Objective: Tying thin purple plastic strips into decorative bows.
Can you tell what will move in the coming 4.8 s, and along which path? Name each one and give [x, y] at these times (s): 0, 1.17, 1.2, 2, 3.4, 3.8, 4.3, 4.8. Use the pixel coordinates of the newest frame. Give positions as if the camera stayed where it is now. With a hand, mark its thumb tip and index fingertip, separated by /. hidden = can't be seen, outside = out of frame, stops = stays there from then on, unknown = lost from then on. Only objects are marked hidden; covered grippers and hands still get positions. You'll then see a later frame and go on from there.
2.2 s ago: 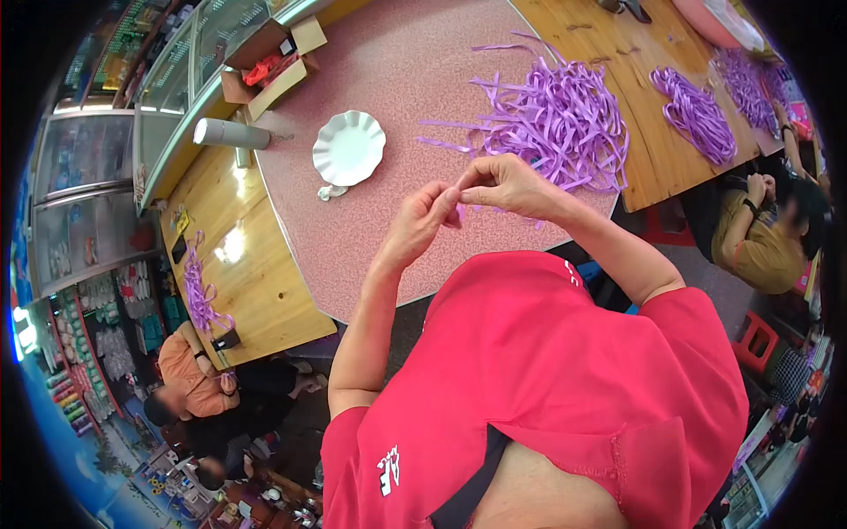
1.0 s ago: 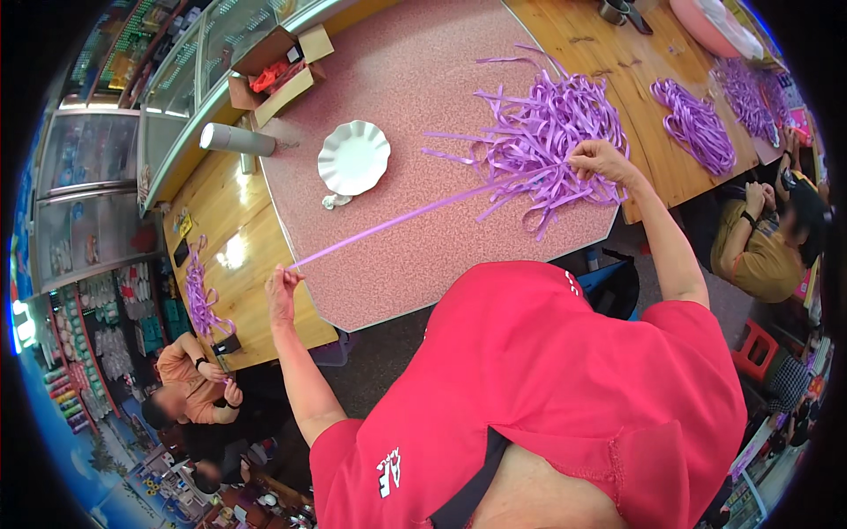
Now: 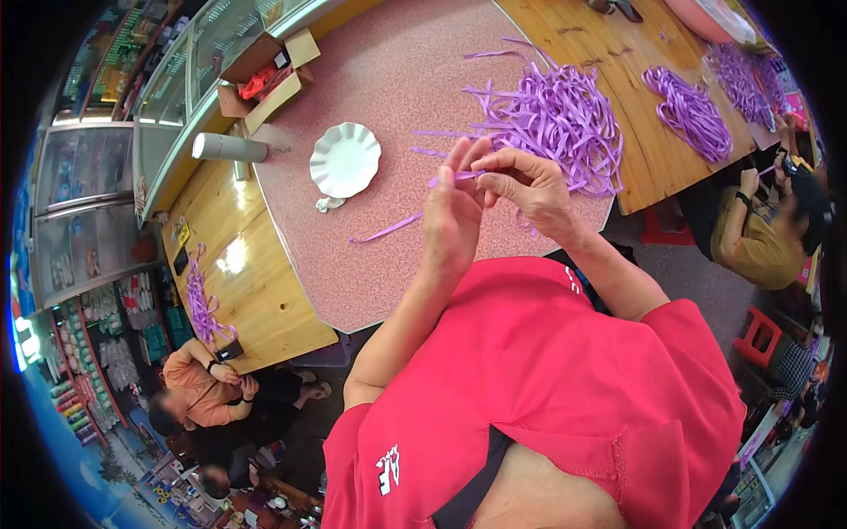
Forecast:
thin purple plastic strip: [447, 180] [407, 206] [406, 206] [461, 226] [445, 192] [441, 196] [443, 202] [436, 187]
left hand: [440, 169]/[466, 138] [290, 269]/[300, 251] [289, 270]/[300, 253] [427, 188]/[443, 191] [431, 204]/[438, 186] [437, 203]/[439, 189] [441, 208]/[438, 200] [439, 194]/[436, 186]
right hand: [489, 181]/[477, 169] [579, 124]/[573, 105] [580, 123]/[573, 105] [445, 182]/[432, 168] [460, 194]/[452, 180] [456, 201]/[450, 189] [458, 204]/[452, 194] [445, 185]/[441, 182]

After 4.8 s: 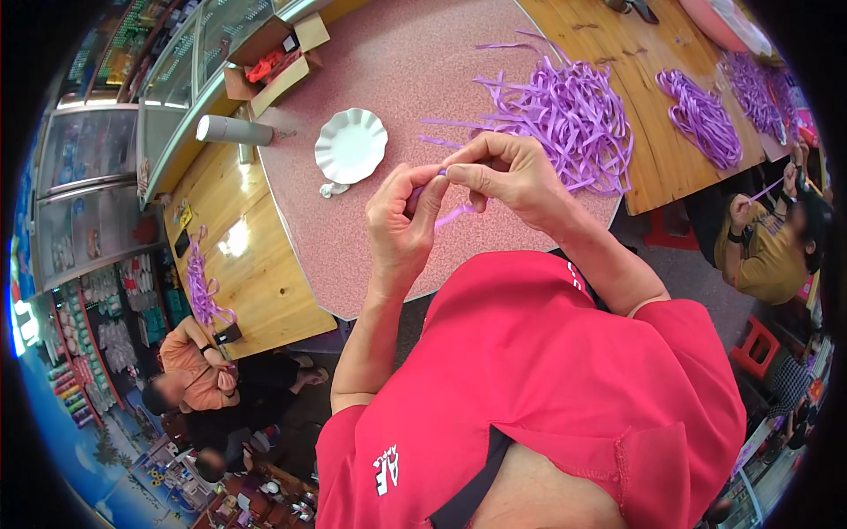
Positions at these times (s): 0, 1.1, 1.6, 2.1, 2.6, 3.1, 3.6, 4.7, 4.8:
thin purple plastic strip: [443, 176] [451, 195] [453, 205] [454, 200] [458, 224] [461, 238] [451, 197] stops
left hand: [446, 183]/[444, 175] [444, 195]/[445, 194] [437, 199]/[457, 213] [447, 199]/[456, 205] [441, 196]/[452, 204] [436, 191]/[452, 207] [430, 193]/[448, 197] [430, 199]/[439, 199] [432, 200]/[440, 200]
right hand: [454, 174]/[449, 171] [467, 181]/[458, 186] [467, 185]/[464, 195] [468, 189]/[460, 193] [460, 195]/[458, 187] [456, 199]/[449, 192] [464, 204]/[452, 188] [464, 204]/[454, 192] [465, 204]/[456, 194]

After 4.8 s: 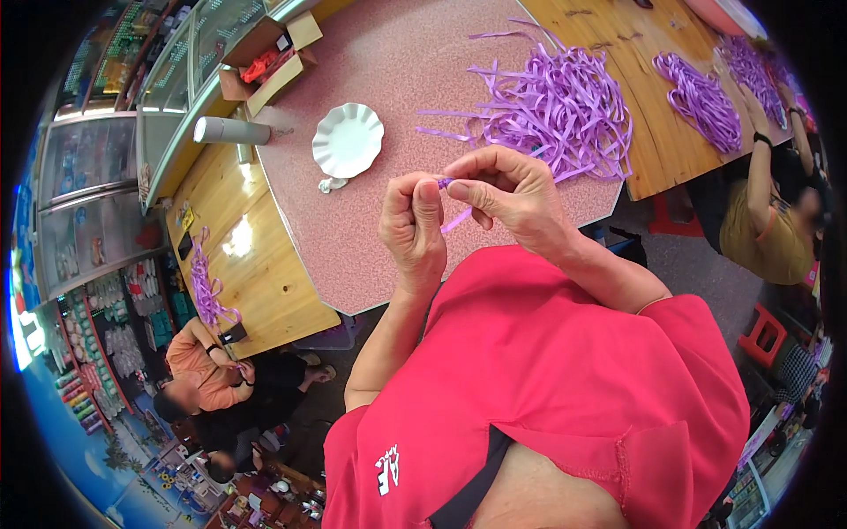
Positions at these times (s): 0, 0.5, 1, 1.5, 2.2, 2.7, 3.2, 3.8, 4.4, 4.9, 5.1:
thin purple plastic strip: [443, 184] [448, 187] [447, 215] [439, 161] [450, 195] [443, 179] [445, 185] [423, 196] [420, 210] [430, 204] [428, 206]
left hand: [425, 186]/[434, 187] [439, 185]/[433, 184] [429, 172]/[426, 168] [417, 163]/[449, 172] [453, 195]/[443, 204] [428, 175]/[452, 187] [442, 198]/[445, 183] [426, 207]/[421, 200] [386, 234]/[385, 233] [402, 232]/[395, 227] [404, 228]/[391, 220]
right hand: [458, 189]/[449, 179] [460, 191]/[452, 183] [447, 169]/[435, 168] [456, 168]/[451, 161] [464, 202]/[455, 193] [454, 192]/[449, 175] [464, 189]/[454, 176] [445, 202]/[439, 190] [538, 140]/[538, 136] [506, 114]/[506, 109] [510, 113]/[511, 110]

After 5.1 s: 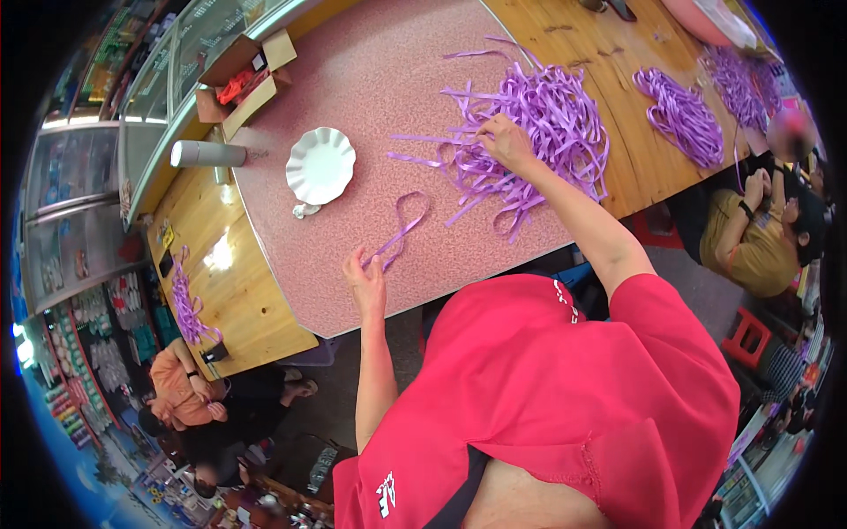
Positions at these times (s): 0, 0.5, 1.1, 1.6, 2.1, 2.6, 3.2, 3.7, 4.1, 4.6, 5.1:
thin purple plastic strip: [400, 234] [370, 278] stops
thin purple plastic strip: [466, 131] [499, 149] [509, 208] [504, 219] [468, 204] [471, 224] [459, 174] [415, 206] [414, 233] [468, 200] [468, 186]
left hand: [376, 255]/[363, 247] [492, 166]/[494, 154] [490, 211]/[496, 202] [478, 245]/[483, 236] [439, 221]/[441, 211] [451, 200]/[476, 211] [398, 219]/[406, 214] [348, 246]/[356, 247] [405, 226]/[413, 229] [350, 189]/[325, 182] [361, 168]/[340, 152]
right hand: [483, 137]/[485, 133] [518, 142]/[514, 137] [550, 188]/[522, 172] [560, 187]/[538, 182] [691, 113]/[685, 102] [482, 215]/[471, 198] [530, 145]/[525, 134] [518, 142]/[513, 122] [422, 231]/[414, 221] [468, 176]/[470, 176] [465, 161]/[465, 163]

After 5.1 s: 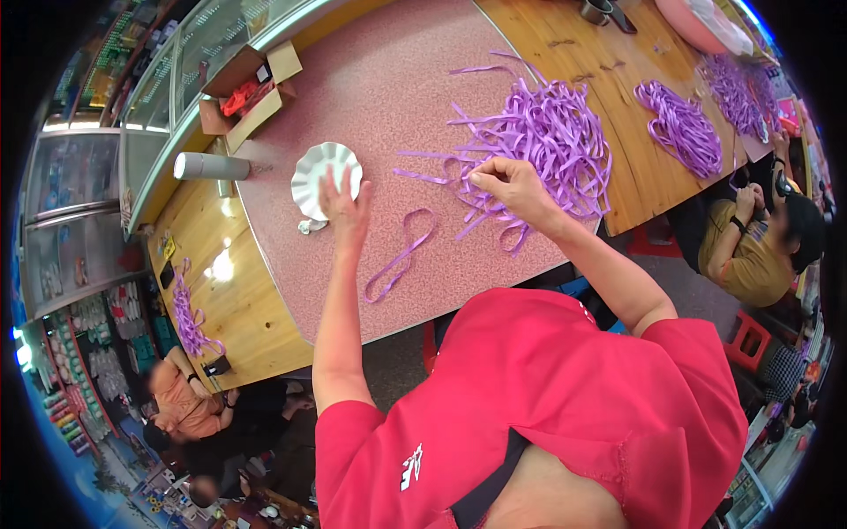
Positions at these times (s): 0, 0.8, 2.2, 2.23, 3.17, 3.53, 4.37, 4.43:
thin purple plastic strip: [476, 205] [458, 203] [470, 213] [471, 213] [466, 209] [464, 215] [477, 211] [477, 219]
left hand: [369, 184]/[347, 168] [442, 201]/[440, 208] [460, 223]/[451, 217] [458, 224]/[450, 217] [457, 222]/[457, 222] [459, 225]/[459, 226] [437, 208]/[442, 209] [435, 206]/[440, 207]
right hand: [474, 179]/[473, 181] [454, 205]/[452, 199] [472, 197]/[465, 191] [472, 197]/[465, 192] [456, 206]/[466, 212] [459, 208]/[468, 219] [466, 211]/[464, 208] [467, 217]/[466, 209]

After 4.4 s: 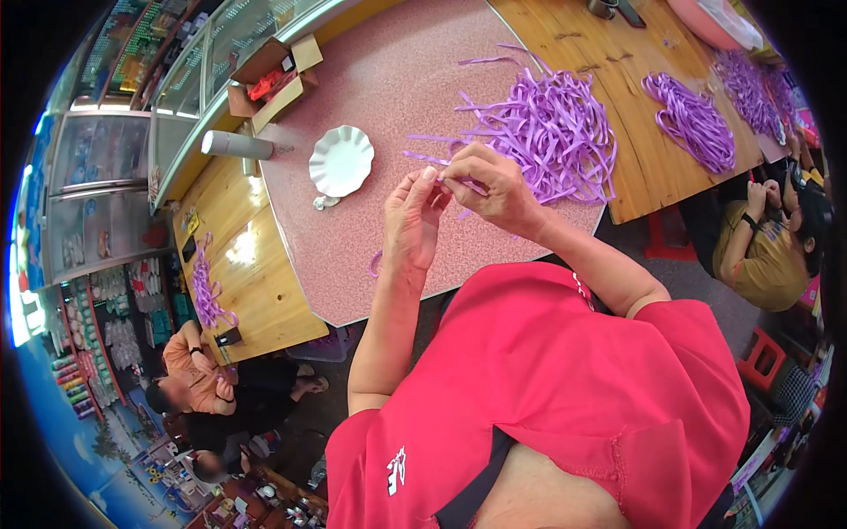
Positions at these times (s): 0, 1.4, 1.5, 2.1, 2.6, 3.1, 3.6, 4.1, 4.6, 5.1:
left hand: [424, 171]/[430, 173] [444, 184]/[441, 173] [444, 186]/[446, 177] [447, 187]/[441, 181] [448, 183]/[446, 183] [438, 178]/[438, 175] [441, 180]/[445, 176] [454, 191]/[450, 187] [455, 195]/[455, 191] [459, 198]/[460, 194]
right hand: [453, 181]/[451, 173] [459, 171]/[459, 181] [461, 168]/[459, 179] [457, 174]/[457, 182] [458, 177]/[456, 182] [458, 171]/[456, 177] [460, 176]/[459, 175] [468, 190]/[464, 178] [473, 194]/[469, 186] [476, 197]/[470, 191]

